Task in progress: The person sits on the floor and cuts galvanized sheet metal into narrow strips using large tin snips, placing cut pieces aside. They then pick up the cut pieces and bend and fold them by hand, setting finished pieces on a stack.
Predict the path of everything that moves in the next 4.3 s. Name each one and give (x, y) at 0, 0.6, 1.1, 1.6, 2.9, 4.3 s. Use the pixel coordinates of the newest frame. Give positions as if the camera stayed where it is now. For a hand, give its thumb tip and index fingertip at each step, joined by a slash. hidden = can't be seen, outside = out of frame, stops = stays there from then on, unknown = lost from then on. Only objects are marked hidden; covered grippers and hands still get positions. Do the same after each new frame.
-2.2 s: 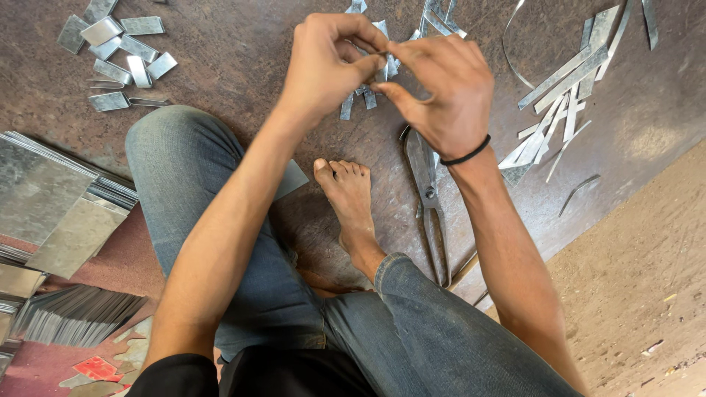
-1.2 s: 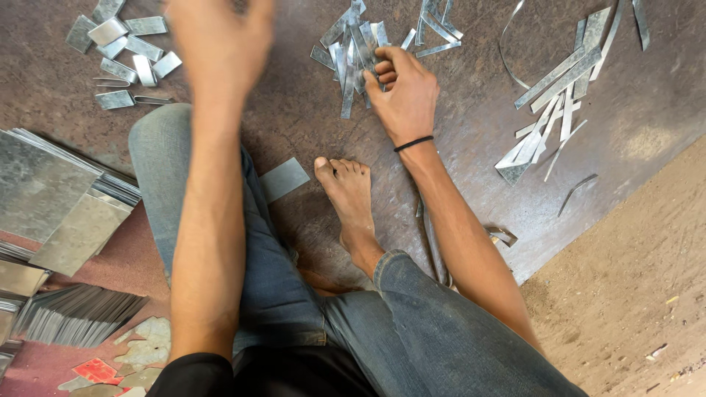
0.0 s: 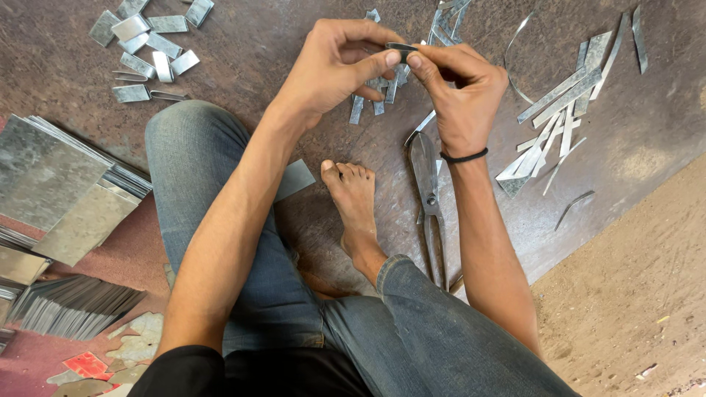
small galvanized metal strip: (402, 47) (279, 13) outside stops
small galvanized metal strip: hidden hidden (379, 60) (364, 7) outside outside
small galvanized metal strip: hidden hidden hidden hidden (393, 31) outside
left hand: (393, 57)/(400, 43) outside (393, 49)/(387, 21) (365, 18)/(363, 3) (383, 39)/(388, 29) (365, 49)/(369, 36)
right hand: (411, 59)/(419, 47) (350, 108)/(366, 78) (396, 70)/(402, 47) (361, 79)/outside (395, 39)/(399, 36) (364, 85)/(377, 32)

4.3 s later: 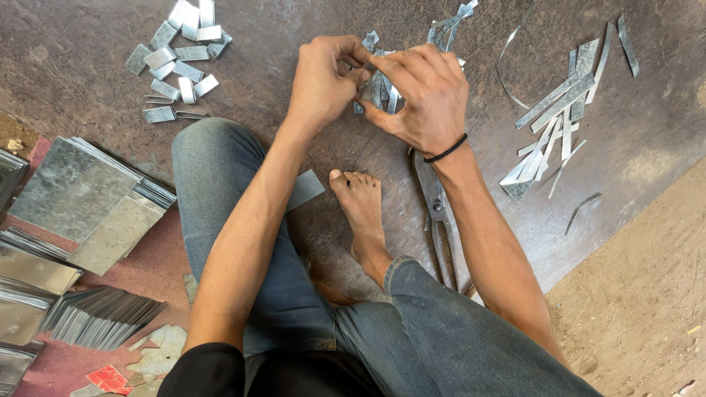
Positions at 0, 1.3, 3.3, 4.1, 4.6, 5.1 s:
small galvanized metal strip: (365, 75) (228, 28) (228, 28) (228, 28) hidden hidden
small galvanized metal strip: hidden hidden (362, 62) (362, 57) (323, 35) hidden
left hand: (366, 72)/(369, 59) (365, 71)/(360, 52) (302, 22)/(279, 10) (357, 55)/(364, 51) (304, 32)/(298, 34) unknown
right hand: (366, 104)/(376, 55) (367, 104)/(387, 31) (354, 92)/(371, 33) (367, 78)/(375, 46) (367, 56)/(368, 36) (377, 88)/(378, 75)

